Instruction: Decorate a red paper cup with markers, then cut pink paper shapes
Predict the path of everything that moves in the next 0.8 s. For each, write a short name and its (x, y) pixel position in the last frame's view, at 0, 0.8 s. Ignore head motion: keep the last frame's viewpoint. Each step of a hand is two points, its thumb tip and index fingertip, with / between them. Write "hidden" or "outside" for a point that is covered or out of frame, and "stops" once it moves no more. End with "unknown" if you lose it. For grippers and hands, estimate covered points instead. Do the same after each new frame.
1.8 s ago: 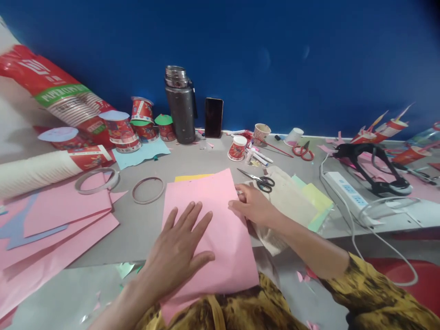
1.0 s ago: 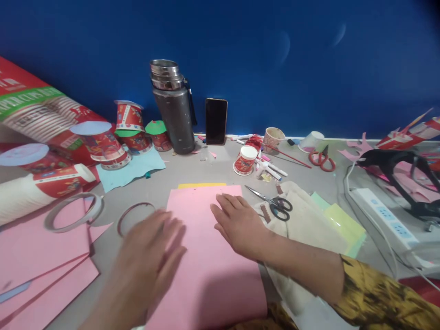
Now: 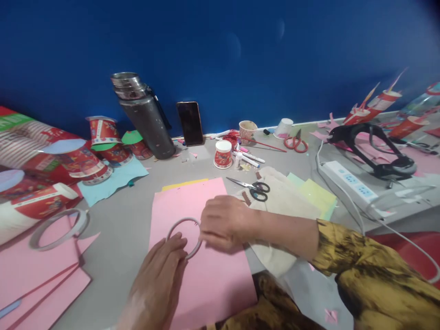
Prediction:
thin tape ring: (184, 238) (175, 252)
left hand: (180, 257)/(186, 255) (166, 273)/(176, 263)
right hand: (197, 242)/(203, 234) (209, 312)/(209, 305)

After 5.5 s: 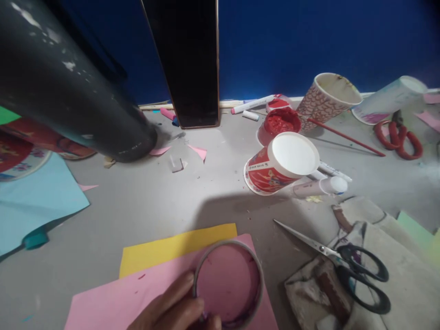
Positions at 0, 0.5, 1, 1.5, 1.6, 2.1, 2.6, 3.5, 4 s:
thin tape ring: hidden hidden (230, 284) (231, 293) (231, 287) (232, 295) stops

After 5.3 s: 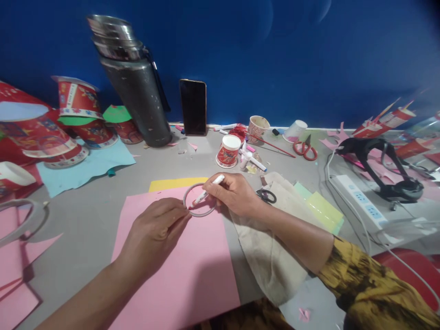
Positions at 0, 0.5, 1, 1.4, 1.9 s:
white marker with red tip: (208, 190) (205, 190) (183, 180) (175, 180) (183, 197)
left hand: (188, 214)/(191, 216) (189, 214)/(190, 219) (185, 213)/(183, 230) (184, 212)/(182, 232) (184, 213)/(188, 226)
right hand: (200, 187)/(207, 195) (190, 183)/(206, 195) (185, 183)/(198, 181) (181, 181)/(190, 181) (181, 200)/(186, 198)

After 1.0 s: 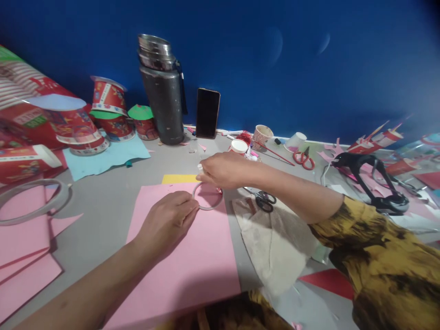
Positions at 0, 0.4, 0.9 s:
white marker with red tip: (201, 171) (196, 171) (202, 186)
right hand: (197, 177)/(207, 178) (193, 175)/(200, 176) (193, 191)/(196, 191)

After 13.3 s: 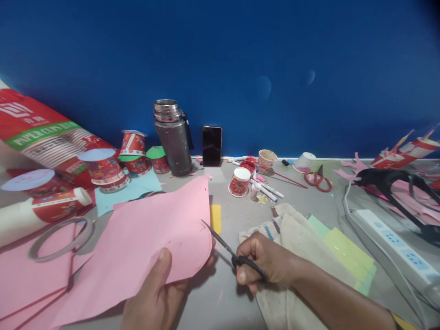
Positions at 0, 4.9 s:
black-handled scissors: (234, 256) (240, 277)
right hand: (233, 285)/(244, 280) (246, 321)/(257, 305)

